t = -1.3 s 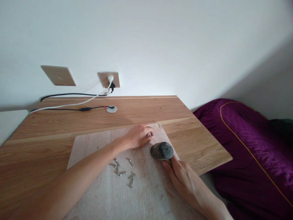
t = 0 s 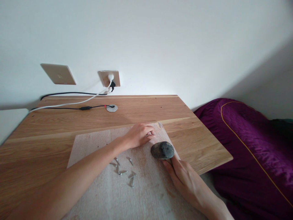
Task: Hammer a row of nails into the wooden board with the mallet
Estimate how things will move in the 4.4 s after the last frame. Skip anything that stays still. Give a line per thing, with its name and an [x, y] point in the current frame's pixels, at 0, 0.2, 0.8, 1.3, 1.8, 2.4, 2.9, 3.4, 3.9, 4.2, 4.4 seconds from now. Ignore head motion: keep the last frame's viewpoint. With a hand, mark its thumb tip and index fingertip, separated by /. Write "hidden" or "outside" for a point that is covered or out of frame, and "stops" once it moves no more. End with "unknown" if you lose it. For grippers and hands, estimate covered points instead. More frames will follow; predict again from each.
dark rubber mallet: [164, 152] [164, 152] [164, 152] [164, 152] [164, 152] [164, 152] [164, 152] [168, 127] [169, 132] [168, 135] [168, 136]
left hand: [153, 135]/[151, 138] [153, 135]/[151, 138] [153, 135]/[151, 138] [154, 137]/[151, 137] [153, 135]/[150, 138] [151, 135]/[150, 137] [152, 137]/[151, 137] [152, 140]/[155, 130] [155, 138]/[153, 136] stops
right hand: [166, 160]/[161, 158] [167, 161]/[161, 160] [167, 161]/[161, 159] [167, 161]/[161, 160] [166, 160]/[161, 160] [165, 160]/[161, 160] [165, 160]/[162, 162] [167, 136]/[168, 141] [170, 139]/[168, 142] [168, 141]/[165, 143] [168, 142]/[166, 144]

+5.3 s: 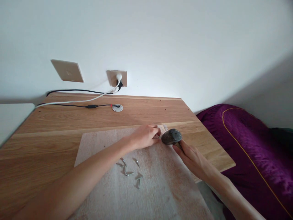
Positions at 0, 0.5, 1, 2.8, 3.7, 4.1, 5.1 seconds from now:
dark rubber mallet: [173, 138] [169, 134] [172, 133] [175, 136] [175, 135] [174, 132] [170, 137]
left hand: [158, 138]/[159, 138] [155, 126]/[155, 129] [152, 131]/[154, 133] [159, 137]/[156, 141] [158, 138]/[157, 140] [162, 143]/[158, 133] [157, 113]/[156, 125]

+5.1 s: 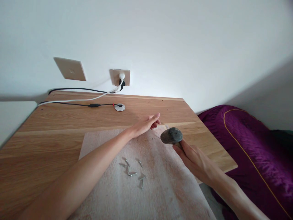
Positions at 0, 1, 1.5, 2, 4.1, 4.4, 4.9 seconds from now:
dark rubber mallet: [173, 137] [179, 150] hidden hidden [179, 149] [177, 147] [164, 138]
silver nail: [141, 164] [141, 164] [140, 157] [152, 134] [153, 137] [153, 136] [151, 136]
left hand: [162, 113]/[159, 125] [135, 162]/[143, 161] [136, 159]/[139, 160] [153, 136]/[158, 139] [150, 137]/[158, 135] [151, 139]/[158, 133] [150, 137]/[162, 128]
right hand: [174, 145]/[172, 148] [181, 160]/[176, 160] unknown

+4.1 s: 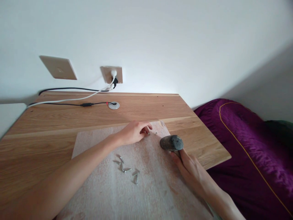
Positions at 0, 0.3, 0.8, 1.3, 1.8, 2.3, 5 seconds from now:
dark rubber mallet: [173, 144] [171, 142] [157, 134] [165, 125] [166, 125] [159, 131] [165, 144]
left hand: [144, 134]/[152, 131] [146, 136]/[152, 130] [144, 134]/[156, 124] [145, 135]/[155, 124] [144, 134]/[155, 123] [143, 134]/[155, 123] [121, 156]/[125, 153]
right hand: [173, 152]/[172, 158] [171, 150]/[170, 155] [159, 141]/[156, 142] [163, 135]/[163, 140] [163, 134]/[166, 142] [161, 139]/[160, 143] [165, 151]/[162, 152]

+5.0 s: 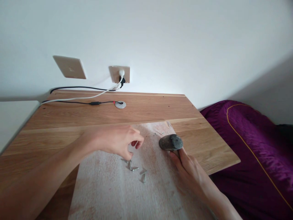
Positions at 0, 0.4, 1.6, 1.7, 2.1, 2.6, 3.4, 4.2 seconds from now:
silver nail: [130, 159] [129, 158] [136, 142] [138, 141] [140, 143] [139, 143] [143, 143] [147, 134]
left hand: [129, 154]/[133, 151] [125, 158]/[126, 158] [133, 142]/[135, 147] [136, 140]/[138, 146] [138, 142]/[138, 147] [136, 142]/[137, 147] [143, 145]/[144, 147] [147, 134]/[148, 135]

